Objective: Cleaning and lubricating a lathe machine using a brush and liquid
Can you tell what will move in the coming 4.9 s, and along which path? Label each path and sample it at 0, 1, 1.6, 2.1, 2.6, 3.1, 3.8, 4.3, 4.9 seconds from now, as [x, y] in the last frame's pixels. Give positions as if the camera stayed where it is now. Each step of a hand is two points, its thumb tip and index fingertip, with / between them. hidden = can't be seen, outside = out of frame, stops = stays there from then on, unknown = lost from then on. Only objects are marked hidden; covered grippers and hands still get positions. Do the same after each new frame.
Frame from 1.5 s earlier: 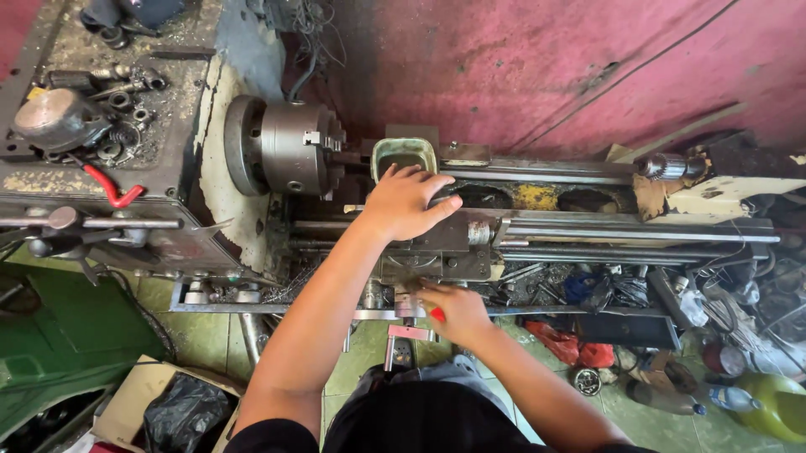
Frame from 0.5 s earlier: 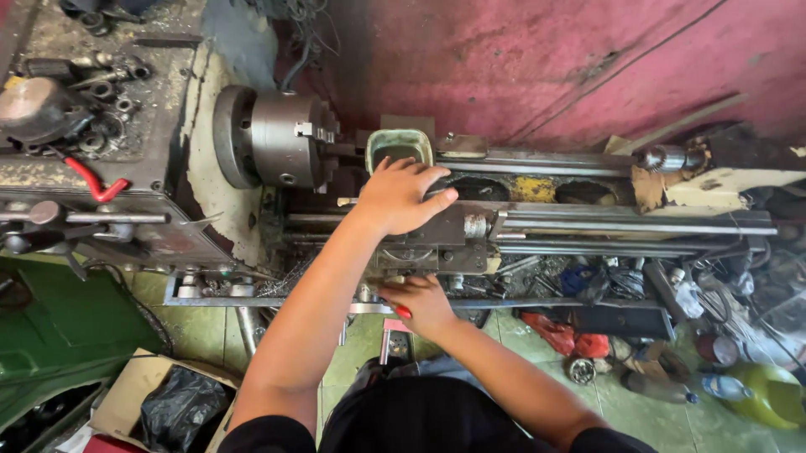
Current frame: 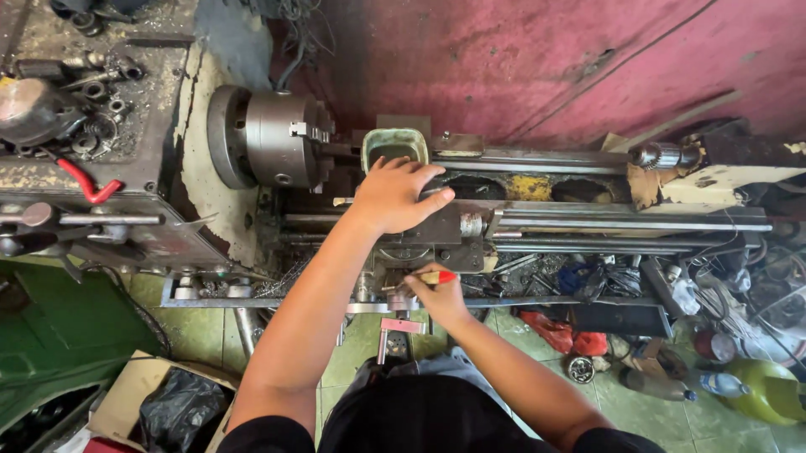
paintbrush with red-tipped wooden handle: [426, 278] [480, 279] [468, 277] [470, 267] [475, 255] [486, 259] [528, 211] [511, 197] [517, 201]
left hand: [450, 192]/[443, 173] [451, 198]/[442, 176] [453, 199]/[441, 176] [458, 195]/[438, 173] [449, 185]/[430, 164] [451, 177]/[428, 155] [433, 169]/[421, 154] [426, 189]/[424, 122] [401, 189]/[422, 125]
right hand: [410, 279]/[413, 276] [463, 272]/[468, 268] [454, 278]/[455, 271] [457, 267]/[457, 260] [461, 258]/[461, 249] [476, 263]/[473, 254] [534, 210]/[523, 207] [518, 196]/[512, 187] [522, 201]/[515, 193]

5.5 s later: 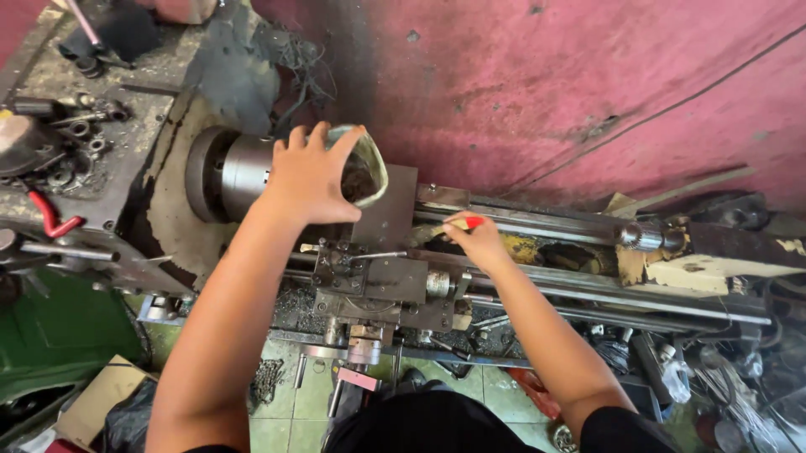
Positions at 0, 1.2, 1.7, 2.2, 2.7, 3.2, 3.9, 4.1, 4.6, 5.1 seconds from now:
paintbrush with red-tipped wooden handle: [448, 228] [436, 189] [410, 228] [429, 204] [434, 205] [437, 212] [432, 216] [438, 197] [432, 200] [423, 199]
small square plastic container: [349, 167] [331, 237] [352, 235] [354, 230] [339, 186] [386, 183] [374, 183] [366, 185] [305, 200] [304, 201]
left hand: [354, 216]/[360, 134] [338, 295]/[323, 198] [359, 294]/[341, 193] [360, 289]/[342, 187] [362, 238]/[320, 151] [405, 232]/[380, 154] [401, 222]/[361, 156] [395, 225]/[356, 157] [333, 243]/[289, 171] [328, 244]/[289, 172]
right hand: [444, 228]/[446, 222] [443, 189]/[441, 184] [401, 234]/[400, 225] [434, 201]/[429, 198] [436, 198]/[437, 195] [427, 213]/[425, 206] [424, 220]/[422, 215] [435, 195]/[434, 191] [435, 198]/[433, 194] [423, 195]/[422, 191]

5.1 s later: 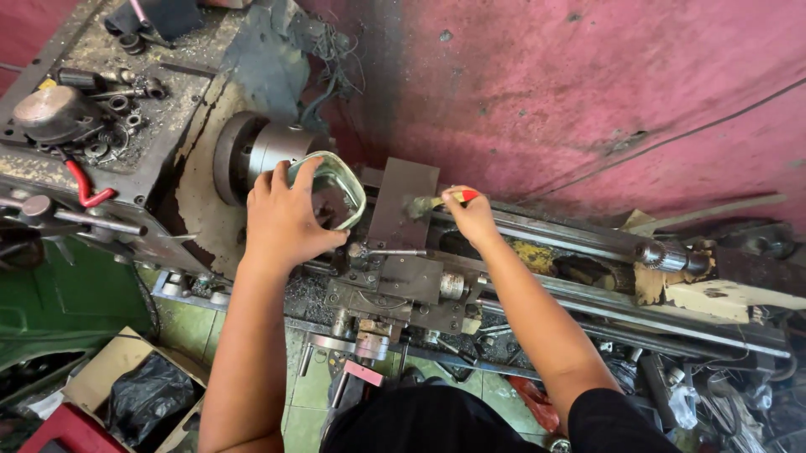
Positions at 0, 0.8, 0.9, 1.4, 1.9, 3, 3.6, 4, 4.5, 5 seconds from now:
paintbrush with red-tipped wooden handle: [442, 200] [438, 198] [434, 193] [431, 193] [430, 198] [422, 224] [415, 220] [418, 212] stops
small square plastic container: [326, 193] [340, 190] [341, 189] [348, 185] [351, 188] [358, 195] [363, 186] stops
left hand: [348, 237]/[315, 162] [356, 237]/[335, 161] [357, 237]/[337, 161] [363, 232]/[348, 157] [364, 236]/[350, 159] [369, 243]/[358, 165] [384, 227]/[347, 156] [388, 228]/[346, 156] [390, 227]/[356, 158] [389, 229]/[355, 160]
right hand: [443, 196]/[442, 193] [434, 196]/[434, 193] [433, 192]/[433, 187] [425, 191]/[425, 187] [422, 199]/[420, 193] [408, 235]/[406, 224] [405, 223]/[404, 215] [407, 214]/[405, 206] stops

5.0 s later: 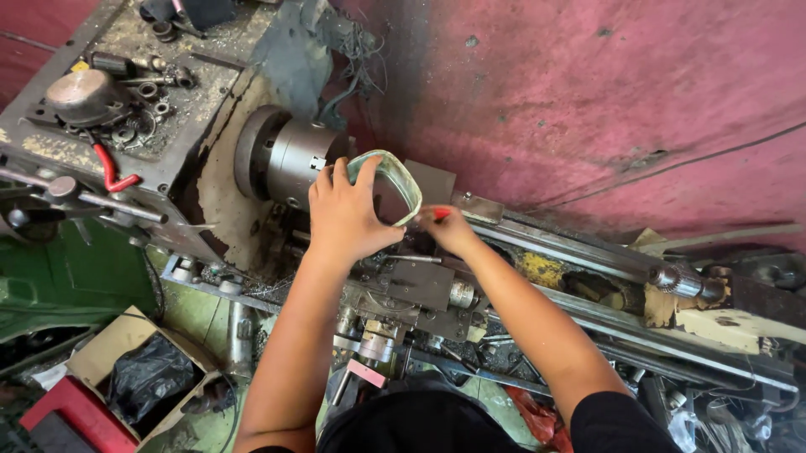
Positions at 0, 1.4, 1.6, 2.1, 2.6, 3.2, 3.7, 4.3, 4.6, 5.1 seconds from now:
paintbrush with red-tipped wooden handle: [426, 216] [395, 200] [389, 206] [457, 164] [431, 185] [427, 173] [430, 157] [426, 183] [439, 198] [426, 199]
small square plastic container: [383, 190] [352, 205] [351, 204] [351, 202] [355, 203] [356, 202] [356, 202] [358, 193] [375, 191] [379, 188]
left hand: [404, 233]/[375, 161] [362, 257]/[332, 165] [363, 257]/[334, 165] [366, 250]/[329, 163] [370, 251]/[333, 169] [371, 254]/[341, 170] [373, 253]/[341, 170] [368, 242]/[339, 159] [388, 239]/[362, 157] [394, 233]/[366, 157]
right hand: [416, 220]/[414, 210] [389, 205]/[387, 198] [381, 211]/[382, 205] [469, 158]/[468, 156] [432, 184]/[431, 179] [426, 171]/[425, 170] [430, 155]/[431, 154] [423, 176]/[422, 174] [434, 195]/[437, 195] [424, 194]/[423, 192]

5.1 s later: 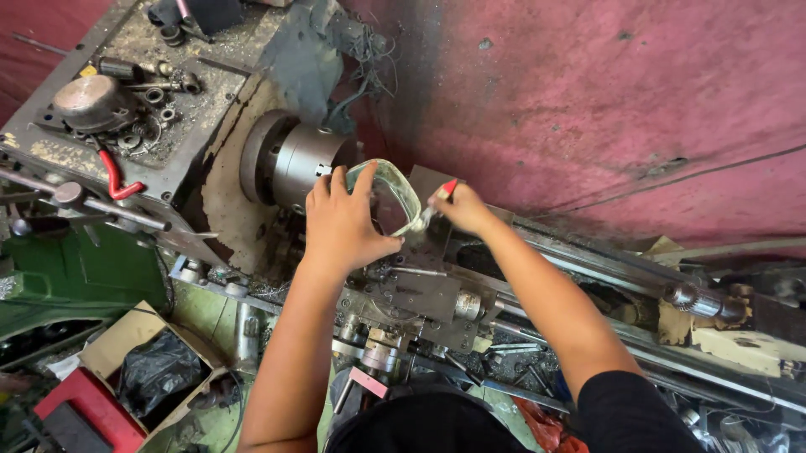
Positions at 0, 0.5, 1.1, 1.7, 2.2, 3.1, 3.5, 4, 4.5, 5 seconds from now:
paintbrush with red-tipped wooden handle: [433, 206] [424, 206] [426, 204] [444, 186] [441, 216] [456, 194] [462, 223] [452, 244] [462, 205] [465, 200]
small square plastic container: [383, 199] [382, 200] [383, 201] [386, 199] [384, 199] [383, 184] [388, 186] [393, 189] [402, 190] [399, 194]
left hand: [398, 246]/[371, 167] [398, 246]/[371, 168] [398, 247]/[370, 170] [399, 247]/[372, 170] [399, 245]/[369, 169] [400, 231]/[368, 156] [406, 230]/[376, 157] [408, 233]/[383, 163] [417, 234]/[391, 164] [419, 234]/[389, 169]
right hand: [431, 202]/[430, 200] [417, 212]/[413, 208] [421, 212]/[417, 211] [441, 183]/[435, 181] [438, 217]/[437, 212] [462, 207]/[450, 191] [456, 231]/[454, 219] [453, 254]/[442, 239] [458, 216]/[451, 199] [462, 210]/[458, 195]

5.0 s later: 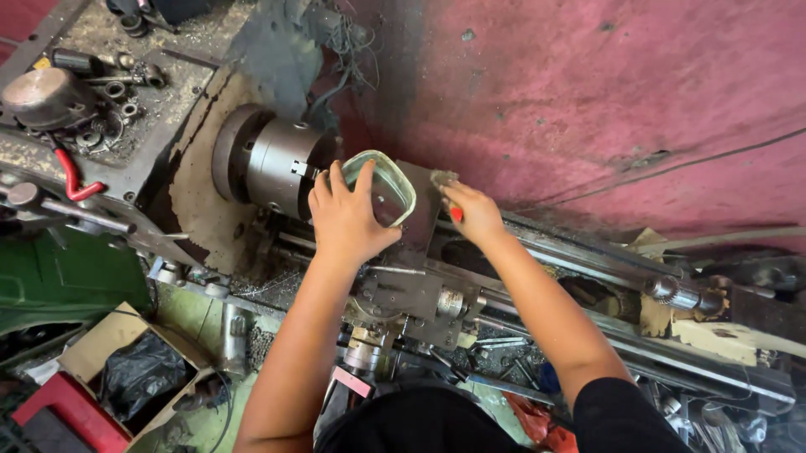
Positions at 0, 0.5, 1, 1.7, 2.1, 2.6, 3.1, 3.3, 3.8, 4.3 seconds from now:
paintbrush with red-tipped wooden handle: [448, 195] [452, 217] [445, 216] [442, 205] [446, 202] [423, 227] [405, 226] [403, 223] [407, 217] [473, 166]
small square plastic container: [378, 190] [354, 182] [335, 192] [340, 193] [351, 193] [374, 197] stops
left hand: [399, 230]/[367, 164] [376, 233]/[342, 154] [354, 242]/[325, 163] [356, 243]/[329, 164] [360, 248]/[340, 162] [387, 249]/[369, 161] [385, 250]/[363, 161] [386, 252]/[365, 162] [387, 252]/[366, 162] [388, 242]/[352, 157]
right hand: [445, 206]/[441, 189] [449, 229]/[444, 212] [442, 226]/[438, 214] [439, 218]/[434, 203] [437, 207]/[433, 194] [411, 233]/[404, 228] [397, 232]/[388, 227] [404, 230]/[389, 222] [400, 226]/[390, 219] [478, 162]/[478, 155]

